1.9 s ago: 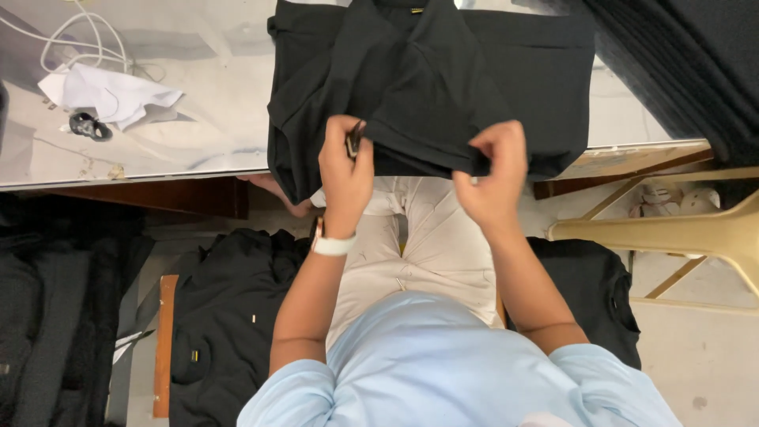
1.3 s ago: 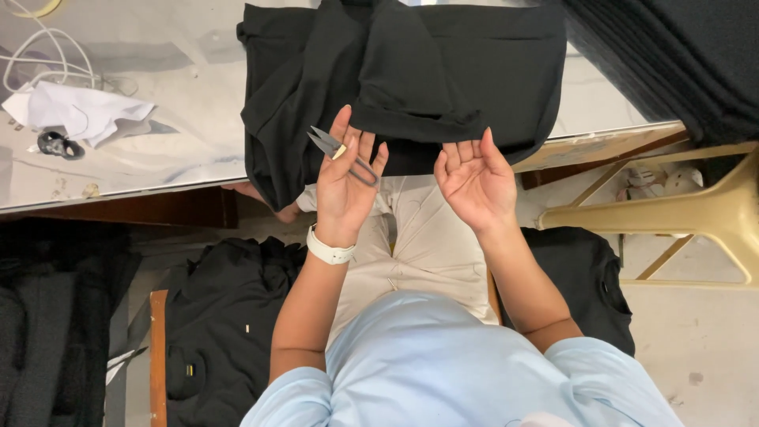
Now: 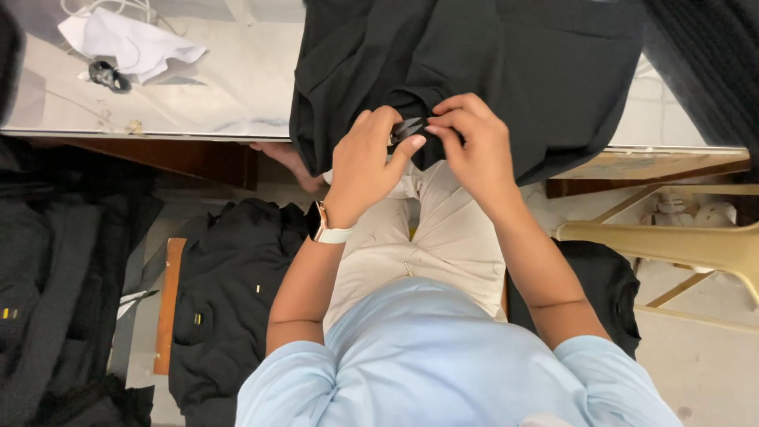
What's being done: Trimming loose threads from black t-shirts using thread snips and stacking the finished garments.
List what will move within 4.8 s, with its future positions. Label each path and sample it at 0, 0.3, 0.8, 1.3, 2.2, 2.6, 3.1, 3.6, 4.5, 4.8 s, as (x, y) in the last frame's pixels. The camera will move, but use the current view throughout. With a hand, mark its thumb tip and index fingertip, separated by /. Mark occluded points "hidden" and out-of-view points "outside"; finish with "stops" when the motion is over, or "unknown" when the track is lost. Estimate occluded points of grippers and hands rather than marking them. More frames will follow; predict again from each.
black t-shirt: (463, 71) (461, 72) (461, 68) (460, 72) (423, 62) (437, 60) (463, 72) (464, 73) (485, 69) (489, 63)
black thread snips: (400, 132) (406, 126) (402, 121) (399, 117) (411, 119) (406, 118) (416, 131) (380, 102) (283, 35) (345, 26)
left hand: (424, 138)/(399, 132) (419, 133)/(402, 125) (441, 127)/(426, 123) (412, 121)/(396, 124) (418, 127)/(398, 124) (414, 124)/(395, 123) (425, 139)/(407, 132) (389, 108)/(367, 113) (312, 37)/(288, 38) (366, 46)/(339, 33)
right hand: (429, 124)/(431, 126) (462, 107)/(460, 117) (455, 105)/(457, 115) (435, 145)/(432, 137) (439, 124)/(438, 107) (446, 123)/(434, 110) (452, 116)/(449, 126) (458, 116)/(452, 121) outside (669, 44)/(686, 49)

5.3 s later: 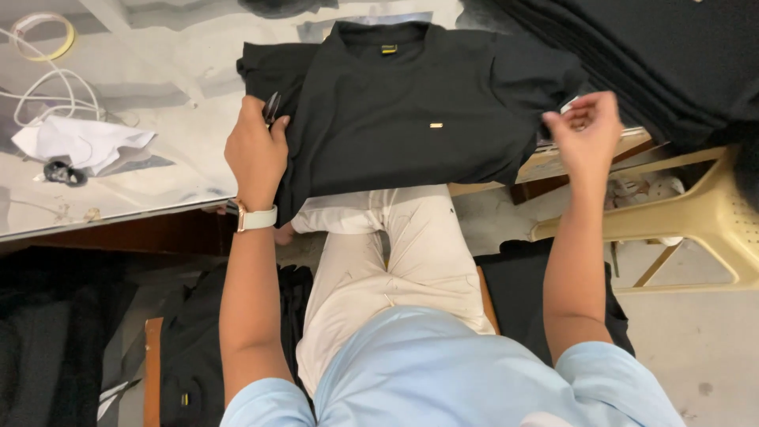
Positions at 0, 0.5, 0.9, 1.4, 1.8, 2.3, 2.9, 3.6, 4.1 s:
black t-shirt: (406, 113) (406, 114) (377, 125) (358, 106) (380, 101) (370, 99) (389, 115) (392, 111) (399, 110)
black thread snips: (270, 114) (249, 119) (133, 51) (55, 62) (170, 59) (115, 43) (200, 87) (171, 118) (171, 118)
left hand: (280, 118)/(265, 119) (264, 111)/(256, 122) (168, 28)/(134, 2) (103, 21)/(86, 43) (206, 45)/(187, 72) (141, 46)/(136, 45) (210, 104)/(195, 83) (334, 77)/(341, 65) (410, 174)/(387, 142)
right hand: (548, 115)/(575, 108) (559, 104)/(592, 79) (612, 82)/(621, 50) (331, 17)/outside (297, 58)/(312, 58) (285, 120)/(291, 45) (413, 129)/(413, 116) (432, 167)/(410, 170) (403, 152)/(407, 150)

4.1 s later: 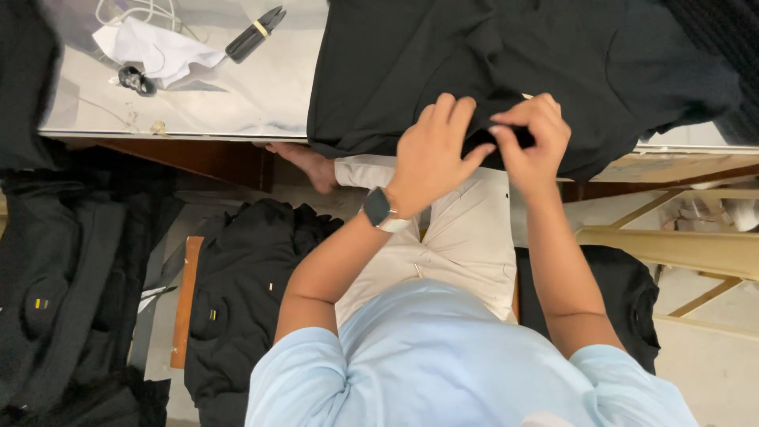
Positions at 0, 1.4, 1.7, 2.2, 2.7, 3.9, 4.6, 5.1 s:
black t-shirt: (498, 71) (499, 79) (503, 72) (499, 77) (481, 78) (466, 48) (473, 53) (461, 47)
left hand: (488, 148)/(472, 106) (400, 144)/(399, 103) (417, 176)/(415, 125) (326, 77)/(298, 22) (306, 51)/(298, 55) outside outside (439, 60)/(470, 38)
right hand: (489, 122)/(493, 120) (539, 129)/(508, 111) (523, 164)/(507, 136) (608, 160)/(639, 148) (615, 149)/(635, 150) (288, 43)/outside (290, 50)/outside unknown

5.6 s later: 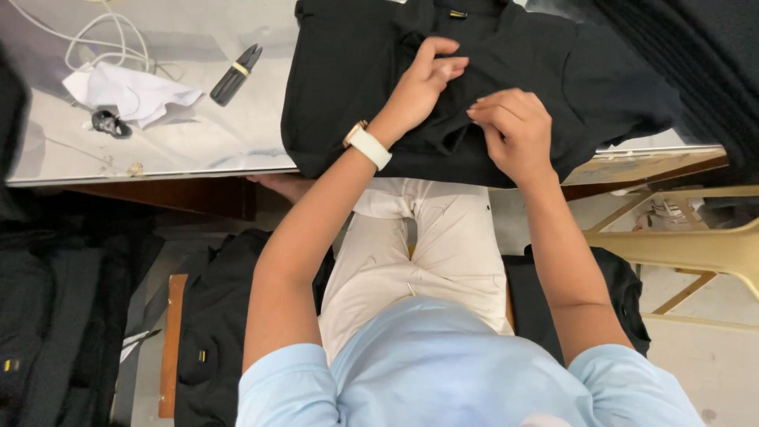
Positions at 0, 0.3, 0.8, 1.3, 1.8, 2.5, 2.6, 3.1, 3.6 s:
black t-shirt: (451, 93) (453, 92) (452, 95) (435, 93) (439, 94) (436, 89) (442, 91) (439, 90) (446, 87)
left hand: (453, 62)/(456, 45) (449, 71)/(457, 59) (443, 94)/(448, 82) (525, 128)/(524, 105) (614, 145)/(608, 112) (532, 17)/(549, 32) (499, 22)/(502, 38) (513, 48)/(527, 50) (511, 99)/(526, 100)
right hand: (481, 108)/(475, 122) (486, 130)/(483, 142) (479, 151)/(467, 166) (692, 101)/(683, 123) (691, 80)/(688, 113) (736, 130)/(711, 90) (735, 100)/(715, 78) (549, 96)/(539, 56) (526, 106)/(526, 68)

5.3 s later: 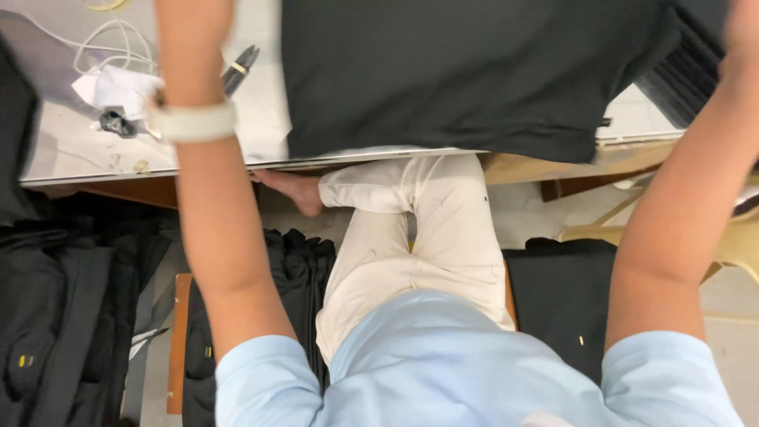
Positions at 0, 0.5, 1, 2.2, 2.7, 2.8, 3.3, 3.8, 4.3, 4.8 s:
white cloth scrap: (125, 91) (125, 91) (125, 91) (431, 231) (422, 161) (412, 163) (432, 162) (414, 155) (418, 160) (446, 142)
left hand: (248, 63)/(230, 33) (346, 169)/(344, 142) (285, 117)/(271, 105) (438, 224)/(426, 220) (421, 132)/(431, 133) (412, 138)/(425, 141) (428, 134)/(442, 133) (418, 129)/(431, 132) (422, 130)/(420, 140) (438, 127)/(435, 134)

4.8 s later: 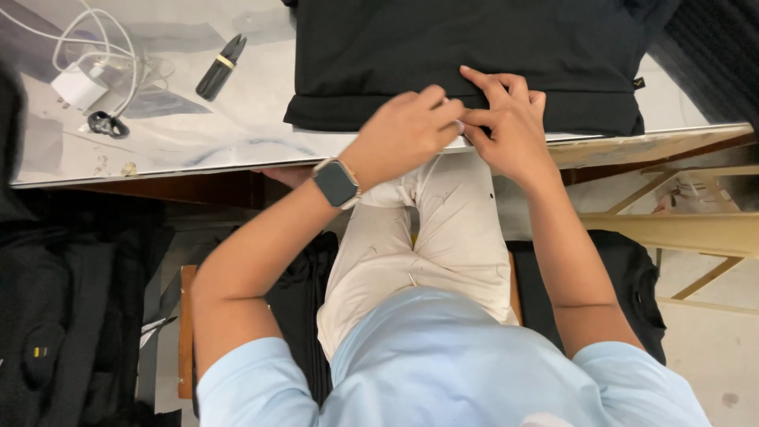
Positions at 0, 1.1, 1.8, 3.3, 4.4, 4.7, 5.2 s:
white cloth scrap: (451, 136) (430, 158) (433, 162) (436, 137) (434, 149) (433, 148) (462, 144)
left hand: (439, 127)/(436, 134) (420, 134)/(438, 134) (419, 141)/(437, 141) (433, 141)/(439, 117) (434, 146)/(439, 107) stops
right hand: (463, 122)/(453, 124) (459, 126)/(440, 110) (459, 133)/(442, 115) (444, 129)/(431, 129) (462, 133)/(440, 139) (459, 132)/(438, 137) (479, 136)/(459, 139)

